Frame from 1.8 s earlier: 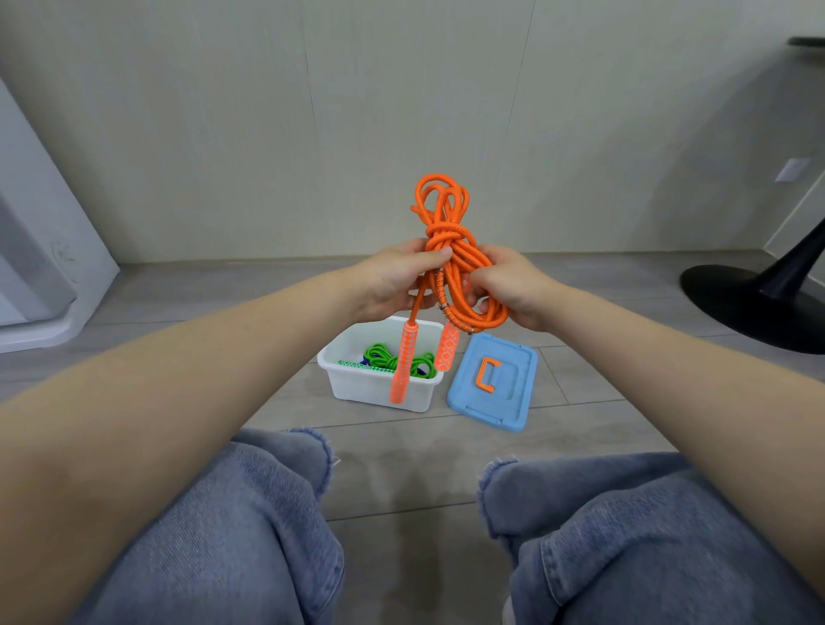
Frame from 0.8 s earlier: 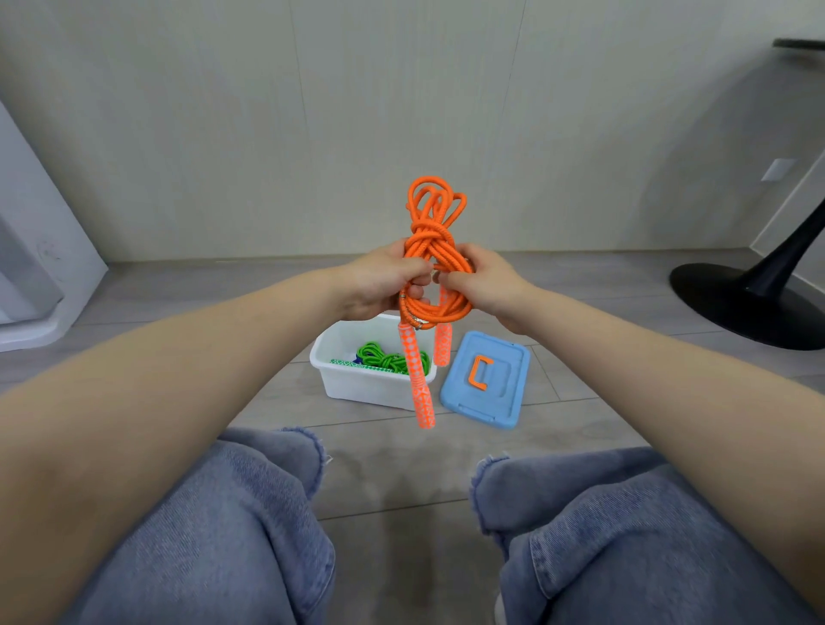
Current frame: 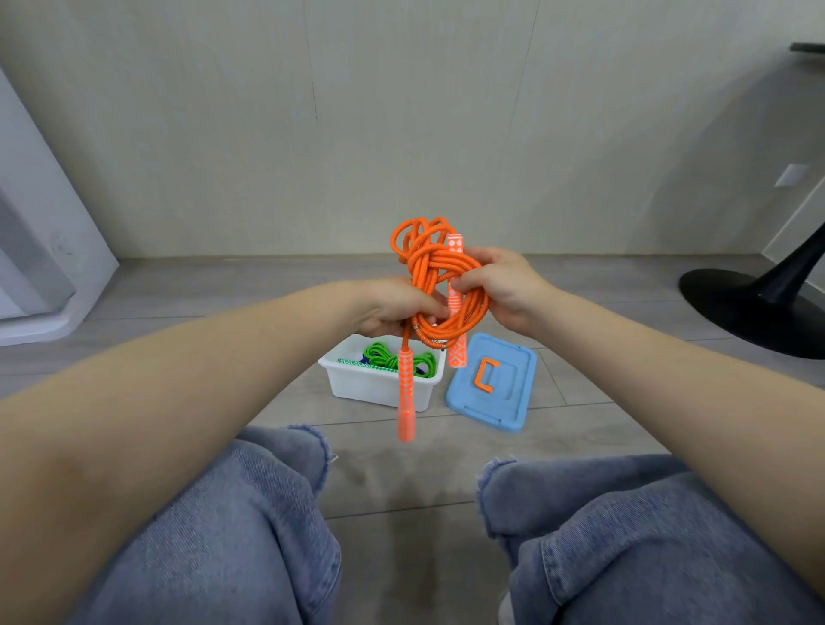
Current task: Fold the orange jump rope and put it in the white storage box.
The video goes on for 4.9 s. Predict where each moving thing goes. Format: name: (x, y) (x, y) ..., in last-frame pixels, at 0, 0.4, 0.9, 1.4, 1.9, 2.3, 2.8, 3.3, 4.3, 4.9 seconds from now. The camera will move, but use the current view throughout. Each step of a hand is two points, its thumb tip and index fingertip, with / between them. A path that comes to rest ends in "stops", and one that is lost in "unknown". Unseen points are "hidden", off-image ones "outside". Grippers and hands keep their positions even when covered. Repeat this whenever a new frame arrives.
orange jump rope: (437, 281) (437, 266) (428, 260) (420, 252) (410, 245) (410, 247) (396, 235) (380, 219) (387, 250) (392, 260)
left hand: (448, 315)/(453, 313) (445, 291)/(453, 270) (440, 223)/(446, 255) (431, 225)/(437, 235) (414, 213)/(418, 219) (419, 205)/(420, 216) (369, 177)/(390, 201) (364, 177)/(360, 197) (397, 220)/(383, 232) (401, 224)/(393, 237)
right hand: (455, 292)/(442, 264) (447, 292)/(436, 272) (464, 286)/(443, 266) (433, 306)/(441, 319) (422, 283)/(420, 310) (431, 297)/(438, 297) (434, 283)/(435, 270) (424, 253)/(424, 239) (420, 307)/(403, 279) (418, 313)/(411, 307)

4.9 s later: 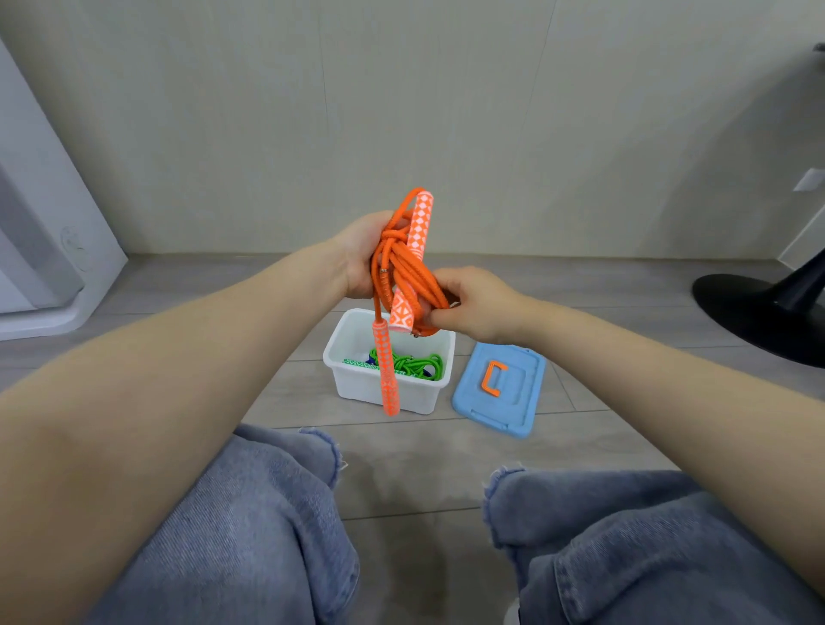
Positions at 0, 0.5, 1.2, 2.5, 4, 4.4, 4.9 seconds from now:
orange jump rope: (404, 262) (408, 236) (368, 245) (386, 248) (442, 278) (448, 250) (428, 296)
left hand: (414, 225)/(406, 239) (408, 186)/(409, 205) (359, 211)/(356, 217) (361, 210)/(361, 210) (457, 275)/(439, 275) (421, 334)/(403, 285) (396, 353)/(393, 342)
right hand: (429, 317)/(423, 311) (431, 292)/(426, 298) (437, 339)/(438, 343) (451, 267)/(491, 294) (439, 292)/(437, 304) (437, 255)/(432, 262) (422, 302)/(420, 309)

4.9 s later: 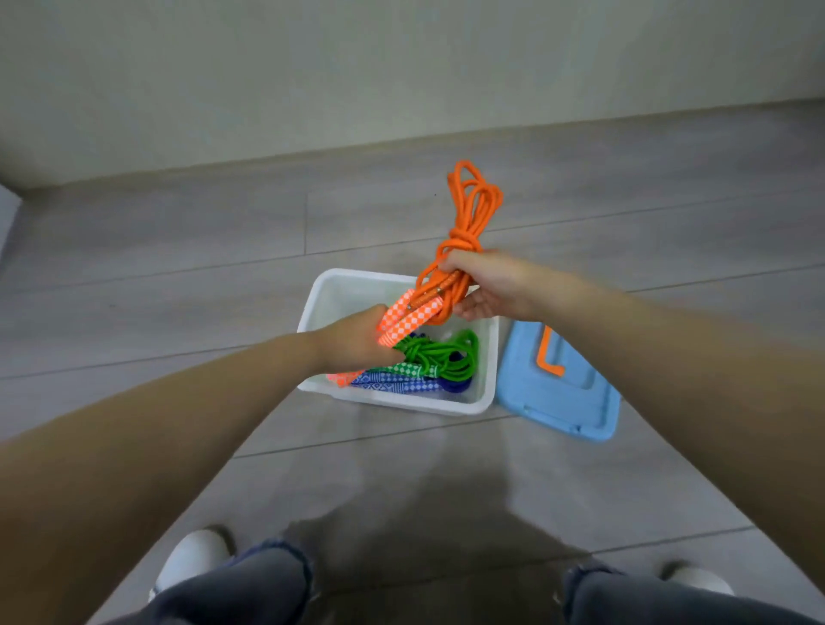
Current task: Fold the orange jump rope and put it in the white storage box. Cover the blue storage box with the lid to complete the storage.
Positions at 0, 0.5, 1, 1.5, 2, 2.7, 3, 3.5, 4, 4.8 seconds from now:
orange jump rope: (450, 258) (416, 324) (422, 357) (434, 369) (439, 360) (435, 359) (435, 359) (435, 359) (435, 359) hidden
blue lid with orange handle: (561, 367) (561, 367) (561, 367) (561, 367) (561, 367) (567, 365) (578, 341) (555, 292) (490, 323) (433, 358)
left hand: (402, 359)/(396, 332) (387, 384)/(382, 350) (383, 396)/(399, 372) (390, 357)/(421, 322) (414, 359)/(428, 323) (379, 331)/(390, 307) (384, 351)/(388, 327) (361, 381)/(356, 386) (404, 305)/(417, 321) (337, 337)/(342, 326)
right hand: (440, 271)/(436, 282) (430, 327)/(424, 307) (450, 365)/(451, 359) (435, 357)/(443, 349) (509, 274)/(511, 274) (528, 367)/(550, 371) (550, 339)/(565, 345) (572, 261)/(572, 287) (500, 292)/(506, 324) (533, 358)/(554, 335)

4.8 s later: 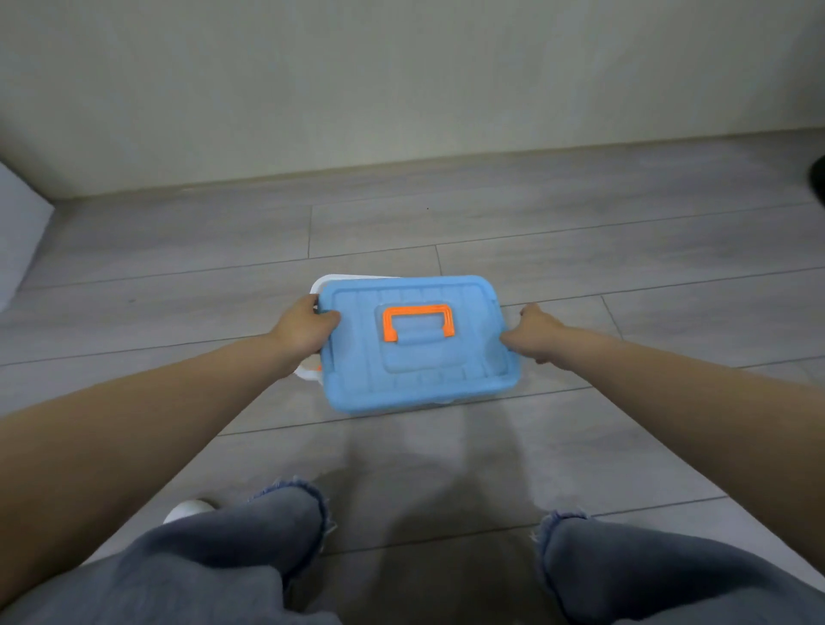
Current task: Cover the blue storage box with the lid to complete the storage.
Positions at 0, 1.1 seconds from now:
blue lid with orange handle: (419, 341) (396, 320)
left hand: (334, 315)/(339, 308) (320, 344)/(326, 332)
right hand: (504, 339)/(525, 321) (483, 333)/(479, 341)

